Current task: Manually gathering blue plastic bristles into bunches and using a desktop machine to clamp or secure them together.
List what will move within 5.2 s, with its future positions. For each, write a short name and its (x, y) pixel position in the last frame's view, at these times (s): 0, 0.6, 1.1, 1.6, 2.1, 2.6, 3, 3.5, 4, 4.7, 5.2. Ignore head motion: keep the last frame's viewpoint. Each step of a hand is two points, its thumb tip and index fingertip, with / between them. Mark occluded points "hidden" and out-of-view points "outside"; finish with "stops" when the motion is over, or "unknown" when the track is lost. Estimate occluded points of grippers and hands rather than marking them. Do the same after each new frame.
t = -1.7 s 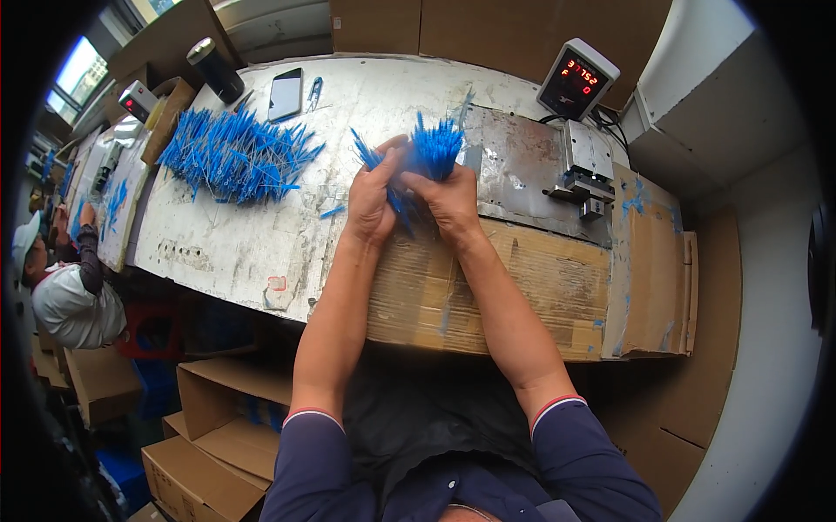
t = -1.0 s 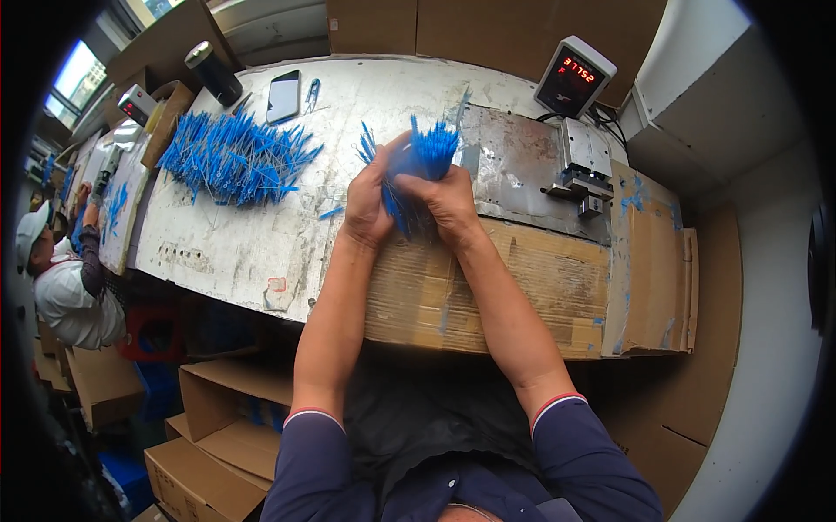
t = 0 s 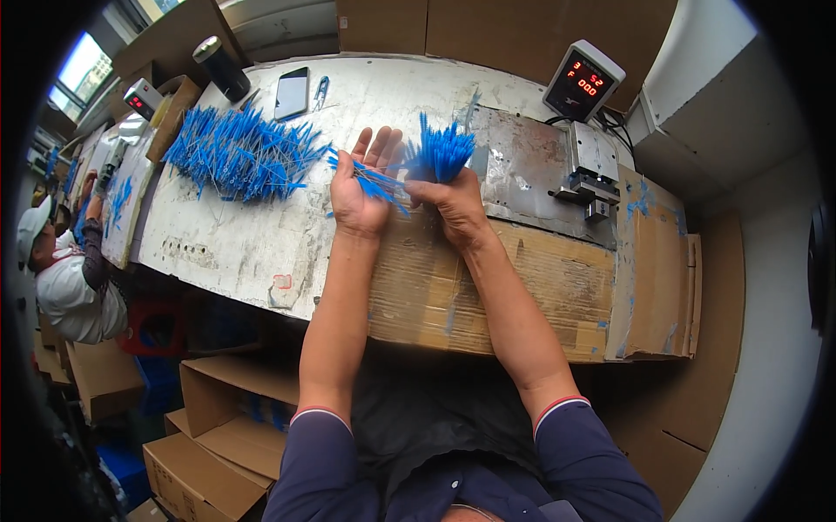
bunch of blue bristles: (441, 155) (460, 154) (466, 151) (490, 149) (518, 150) (441, 153) (449, 153) (433, 158) (465, 154) (444, 153) (438, 155)
handful of loose blue bristles: (368, 180) (386, 183) (373, 180) (368, 179) (380, 183) (390, 191) (377, 184) (377, 182) (389, 190) (382, 186) (395, 179)
left hand: (336, 151)/(367, 132) (373, 146)/(394, 144) (368, 145)/(381, 143) (363, 144)/(373, 143) (381, 147)/(391, 147) (382, 144)/(409, 149) (358, 146)/(379, 145) (369, 146)/(386, 151) (390, 147)/(401, 157) (368, 146)/(392, 139) (369, 140)/(409, 133)
right hand: (408, 184)/(412, 168) (425, 166)/(429, 158) (431, 164)/(437, 155) (458, 150)/(463, 146) (488, 137)/(487, 139) (415, 184)/(415, 175) (426, 184)/(425, 172) (400, 192)/(400, 170) (423, 163)/(426, 155) (414, 181)/(418, 171) (409, 191)/(407, 175)

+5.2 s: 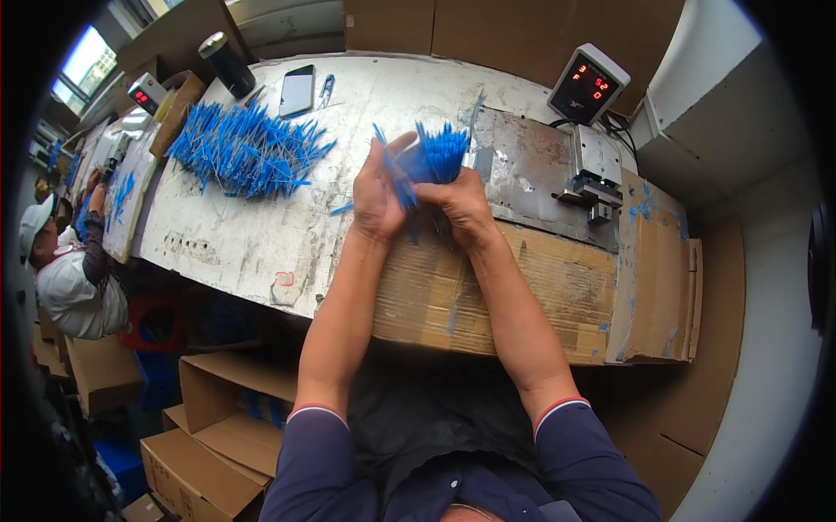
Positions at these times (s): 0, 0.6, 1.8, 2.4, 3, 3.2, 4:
bunch of blue bristles: (441, 155) (461, 153) (459, 150) (478, 147) (479, 144) (484, 144) (501, 145)
handful of loose blue bristles: (398, 179) (417, 184) (414, 151) (398, 161) (386, 160) (401, 161) (422, 180)
left hand: (373, 139)/(413, 133) (424, 160)/(429, 160) (428, 167)/(430, 162) (420, 161)/(424, 160) (417, 158)/(420, 160) (430, 162)/(430, 168) (449, 182)/(449, 191)
right hand: (412, 191)/(410, 174) (429, 170)/(435, 162) (432, 175)/(435, 162) (450, 168)/(454, 161) (448, 157)/(452, 154) (450, 155)/(457, 150) (463, 150)/(467, 145)

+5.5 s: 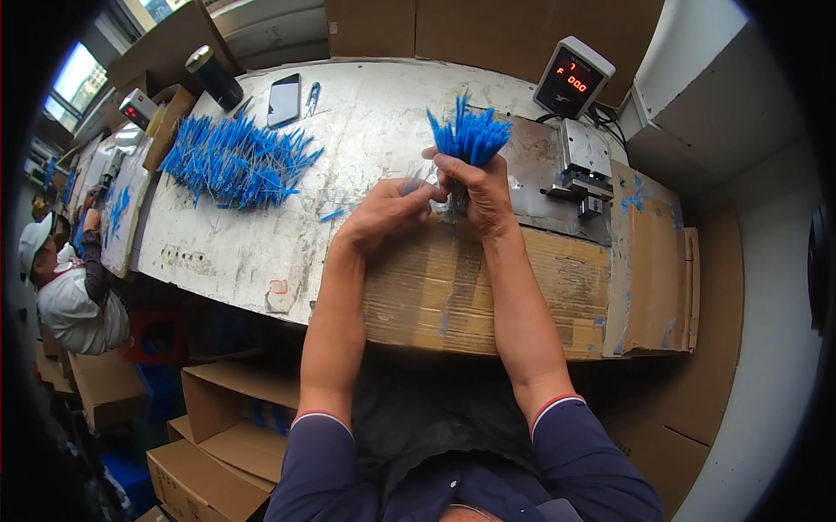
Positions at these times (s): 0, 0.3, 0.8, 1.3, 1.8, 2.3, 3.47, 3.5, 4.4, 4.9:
bunch of blue bristles: (468, 144) (451, 148) (494, 141) (426, 165) (472, 142) (408, 172) (443, 157) stops
handful of loose blue bristles: (410, 187) (411, 188) (395, 178) (378, 169) (369, 193) (359, 200) hidden hidden hidden hidden
left hand: (431, 186)/(439, 200) (432, 190)/(440, 201) (423, 178)/(434, 182) (406, 172)/(408, 175) (352, 144)/(391, 144) (326, 155)/(347, 146) (394, 153)/(409, 155) (402, 156)/(412, 158) (385, 152)/(402, 146) (363, 144)/(394, 129)
right hand: (438, 158)/(438, 152) (424, 173)/(427, 168) (455, 149)/(459, 146) (431, 162)/(434, 156) (438, 156)/(442, 152) (388, 205)/(391, 198) (422, 169)/(419, 170) (422, 167)/(419, 167) (404, 178)/(408, 160) (411, 176)/(414, 163)

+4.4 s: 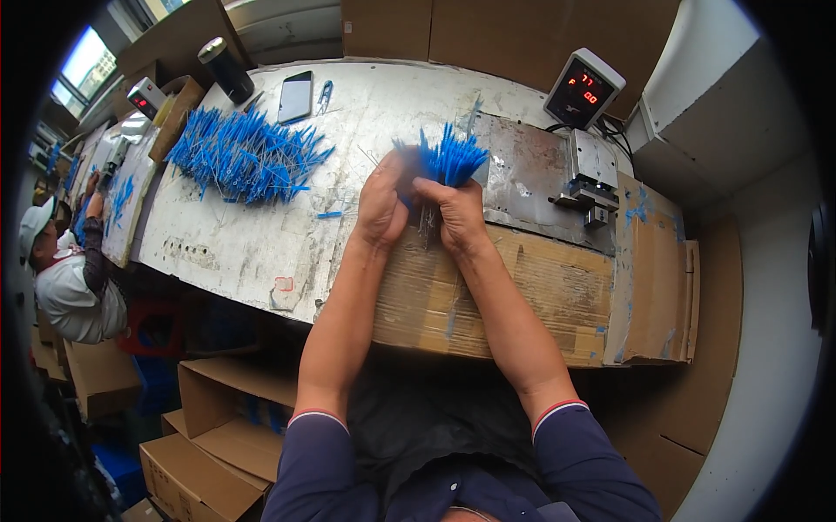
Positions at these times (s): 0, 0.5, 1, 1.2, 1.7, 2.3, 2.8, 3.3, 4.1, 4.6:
bunch of blue bristles: (449, 163) (455, 161) (457, 161) (485, 151) (448, 166) (464, 219) (468, 250) (481, 208) (473, 219) (488, 217)
left hand: (397, 153)/(415, 149) (376, 145)/(407, 131) (442, 177)/(430, 134) (456, 191)/(446, 141) (368, 135)/(402, 113) (490, 211)/(487, 193) (525, 254)/(517, 216) (326, 191)/(324, 180) (418, 224)/(429, 218) (432, 220)/(422, 180)
right hand: (416, 180)/(419, 162) (423, 179)/(425, 166) (426, 171)/(422, 164) (450, 165)/(450, 153) (413, 191)/(419, 165) (430, 250)/(437, 215) (426, 256)/(429, 238) (457, 220)/(459, 213) (445, 236)/(444, 220) (459, 237)/(460, 221)

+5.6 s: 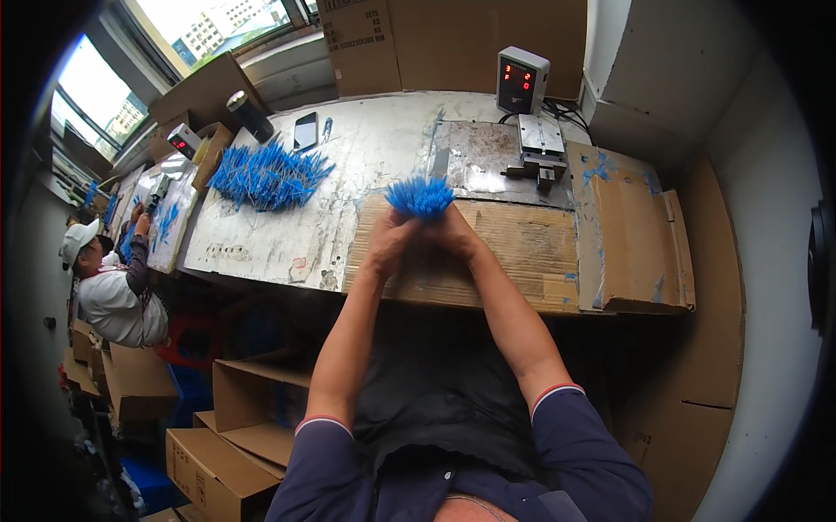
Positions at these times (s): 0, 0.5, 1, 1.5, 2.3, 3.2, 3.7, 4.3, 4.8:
bunch of blue bristles: (421, 201) (442, 195) (454, 191) (448, 191) (449, 189) (464, 184) (500, 167) (529, 181) (510, 194)
smaller bunch of blue bristles: hidden (398, 205) (395, 204) (398, 206) (397, 204) (405, 203) (403, 201) (408, 189) (380, 151)
left hand: (423, 218)/(425, 202) (417, 213)/(418, 200) (420, 208)/(417, 194) (426, 209)/(422, 197) (419, 205)/(422, 196) (425, 201)/(428, 195) (411, 200)/(420, 199) (411, 198)/(403, 198) (377, 167)/(372, 165)
right hand: (408, 229)/(403, 203) (421, 221)/(421, 203) (427, 208)/(427, 200) (426, 208)/(425, 196) (424, 205)/(427, 195) (436, 192)/(434, 188) (475, 165)/(464, 170) (500, 180)/(500, 174) (483, 202)/(487, 197)

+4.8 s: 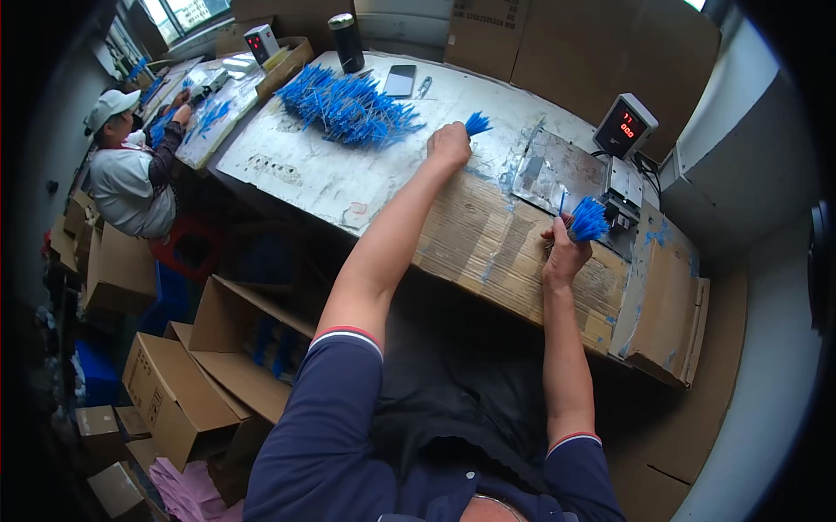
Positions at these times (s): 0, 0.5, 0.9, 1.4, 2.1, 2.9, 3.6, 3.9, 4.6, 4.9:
bunch of blue bristles: (585, 222) (580, 221) (579, 216) (586, 205) (588, 189) (583, 217) (628, 243) stops
left hand: (464, 141)/(458, 136) (472, 137)/(463, 124) (443, 181)/(442, 162) (368, 387)/(369, 389) (364, 439)/(366, 438) (377, 386)/(378, 385) (437, 260)/(442, 263) (559, 178)/(560, 183) (576, 183)/(571, 182) (588, 198)/(582, 192)
right hand: (559, 219)/(563, 215) (554, 220)/(557, 216) (553, 215)/(558, 213) (553, 203)/(556, 208) (528, 192)/(530, 194) (552, 219)/(559, 217) (604, 240)/(605, 245) (604, 233)/(604, 237) (609, 233)/(616, 241) (612, 234)/(613, 238)

